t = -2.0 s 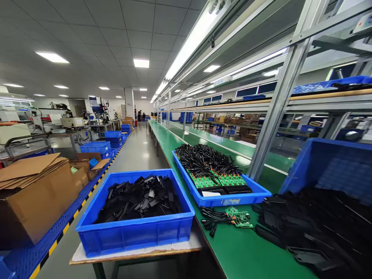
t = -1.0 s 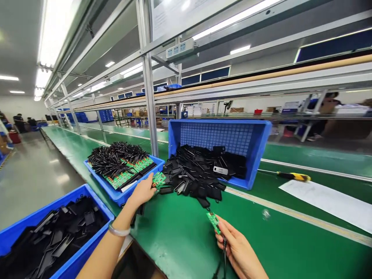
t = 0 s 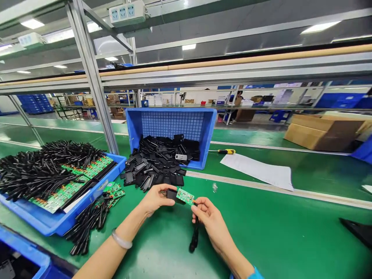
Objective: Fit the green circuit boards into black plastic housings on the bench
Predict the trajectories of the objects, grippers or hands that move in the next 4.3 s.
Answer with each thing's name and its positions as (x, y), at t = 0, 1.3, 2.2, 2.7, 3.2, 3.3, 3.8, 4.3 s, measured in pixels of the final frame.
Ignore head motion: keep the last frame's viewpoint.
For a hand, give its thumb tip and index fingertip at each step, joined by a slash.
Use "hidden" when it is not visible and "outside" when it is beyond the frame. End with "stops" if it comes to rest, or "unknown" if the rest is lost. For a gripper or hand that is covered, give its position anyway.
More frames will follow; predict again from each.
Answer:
green circuit board with black cables: (185, 197) (176, 203) (176, 203) (182, 212) (179, 201) (178, 200) (176, 203) (177, 204)
black plastic housing base: (173, 195) (174, 202) (175, 202) (175, 215) (176, 200) (175, 199) (175, 201) (176, 203)
left hand: (177, 204)/(177, 190) (180, 196)/(177, 194) (180, 198)/(178, 193) (182, 208)/(184, 203) (182, 204)/(179, 193) (182, 204)/(179, 193) (179, 196)/(179, 193) (178, 196)/(176, 194)
right hand: (192, 205)/(195, 204) (181, 209)/(184, 225) (183, 209)/(186, 220) (190, 213)/(181, 212) (190, 209)/(182, 200) (189, 209)/(180, 201) (186, 213)/(178, 205) (182, 212)/(185, 225)

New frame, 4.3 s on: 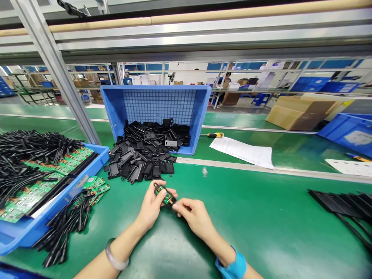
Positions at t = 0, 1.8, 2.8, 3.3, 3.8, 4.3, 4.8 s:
green circuit board with black cables: (166, 196) hidden (165, 188) (160, 184) (159, 185) hidden hidden
black plastic housing base: (165, 195) (171, 208) (164, 188) (159, 184) (158, 186) (167, 195) (167, 196)
black plastic housing cover: hidden hidden (165, 156) (168, 161) (169, 195) stops
left hand: (168, 189)/(165, 185) (176, 214)/(176, 214) (172, 192)/(165, 183) (170, 190)/(164, 182) (171, 192)/(165, 184) (178, 204)/(177, 190) (178, 206)/(176, 197)
right hand: (173, 204)/(175, 216) (168, 203)/(167, 206) (170, 157)/(168, 153) (174, 163)/(173, 161) (171, 189)/(170, 184) (173, 188)/(174, 182) (173, 184)/(172, 192)

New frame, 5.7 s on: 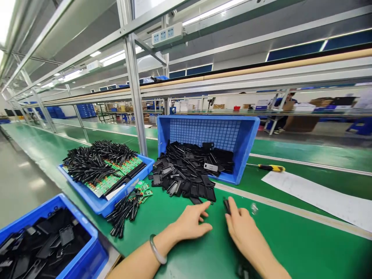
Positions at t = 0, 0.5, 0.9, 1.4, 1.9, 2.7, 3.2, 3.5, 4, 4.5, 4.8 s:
black plastic housing base: (227, 207) (308, 241) stops
black plastic housing cover: (227, 206) (308, 240) stops
green circuit board with black cables: hidden (141, 190) (193, 191) (219, 200) (208, 209) (204, 210) (203, 210) (203, 209) (207, 217) (208, 220) (208, 220)
black plastic housing base: hidden hidden hidden (192, 205) (202, 207) (202, 208) (202, 208) (202, 207) (206, 217) (206, 220) (207, 219)
left hand: (210, 232)/(211, 203) (132, 191)/(135, 191) (181, 202)/(183, 198) (200, 216)/(190, 211) (213, 218)/(208, 204) (207, 204)/(204, 204) (206, 204)/(203, 201) (206, 204)/(202, 202) (213, 223)/(215, 224) (211, 227)/(214, 231) (211, 226)/(212, 231)
right hand: (231, 216)/(231, 202) (238, 218)/(235, 210) (208, 219)/(198, 215) (226, 208)/(219, 205) (220, 214)/(214, 209) (211, 218)/(209, 210) (209, 218)/(210, 230) (210, 215)/(211, 228) (216, 216)/(210, 216) (214, 218)/(211, 221) (214, 218)/(211, 221)

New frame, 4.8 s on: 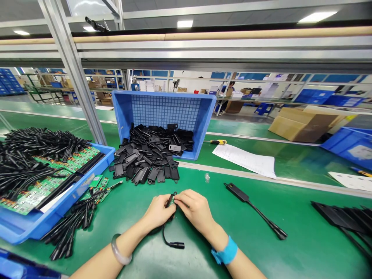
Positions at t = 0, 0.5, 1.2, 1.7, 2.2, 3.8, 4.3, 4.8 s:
green circuit board with black cables: (171, 201) (172, 201) (171, 200) (173, 202) (172, 198) hidden hidden (159, 190)
black plastic housing base: (170, 201) (170, 201) (169, 200) (171, 202) (171, 199) hidden hidden (160, 190)
right hand: (176, 199)/(173, 201) (176, 199)/(174, 201) (177, 199)/(172, 200) (178, 199)/(175, 202) (210, 176)/(207, 178) unknown

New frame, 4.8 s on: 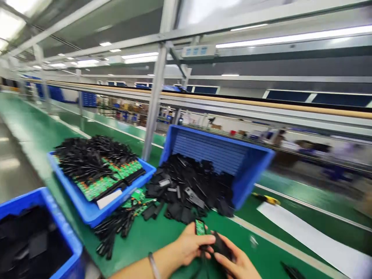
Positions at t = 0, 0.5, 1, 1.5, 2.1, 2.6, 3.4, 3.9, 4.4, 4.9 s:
green circuit board with black cables: (200, 229) (214, 240) hidden hidden hidden hidden hidden hidden hidden hidden
black plastic housing base: (200, 229) (211, 240) (218, 253) (217, 254) (262, 271) outside stops
black plastic housing cover: (221, 246) (227, 244) (220, 252) (217, 252) (262, 270) outside stops
green circuit board with black cables: hidden hidden hidden hidden hidden (147, 198) (227, 232) (216, 235) (216, 237) (213, 241)
black plastic housing base: hidden hidden hidden hidden hidden hidden (206, 239) (213, 233) (215, 235) (211, 239)
left hand: (219, 241)/(211, 231) (234, 268)/(224, 249) outside/(231, 260) (236, 276)/(228, 247) outside/(225, 237) (140, 197)/(143, 195) (205, 246)/(199, 239) (219, 245)/(212, 227) (219, 234)/(216, 226) (219, 236)/(212, 229)
right hand: (216, 252)/(212, 235) (244, 242)/(238, 239) (233, 246)/(232, 246) (227, 242)/(219, 244) (295, 274)/(287, 264) (234, 254)/(227, 243) (242, 245)/(227, 235) (235, 250)/(227, 248) (228, 253)/(224, 250) (221, 259)/(223, 258)

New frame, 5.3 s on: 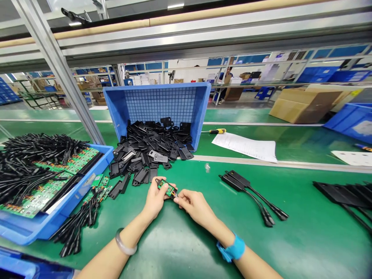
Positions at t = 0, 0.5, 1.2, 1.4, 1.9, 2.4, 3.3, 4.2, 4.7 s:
green circuit board with black cables: (168, 189) (170, 185) (174, 179) (170, 182) (168, 186) (168, 188) (172, 191) (175, 195) (170, 188)
black plastic housing base: (167, 188) (169, 185) (166, 182) (167, 182) (167, 185) (166, 186) (171, 191) (173, 195) (170, 188)
left hand: (170, 182)/(165, 180) (174, 187)/(169, 173) (169, 183)/(165, 172) (173, 187)/(170, 173) (169, 182)/(169, 177) (169, 182)/(166, 178) (178, 191)/(177, 191) (177, 198)/(179, 200) (177, 187)/(174, 189)
right hand: (175, 198)/(180, 207) (179, 192)/(176, 188) (188, 190)/(180, 183) (185, 193)/(175, 187) (177, 197)/(171, 191) (175, 196)/(178, 204) (179, 190)/(176, 193) (178, 191)/(177, 194) (208, 169)/(208, 171)

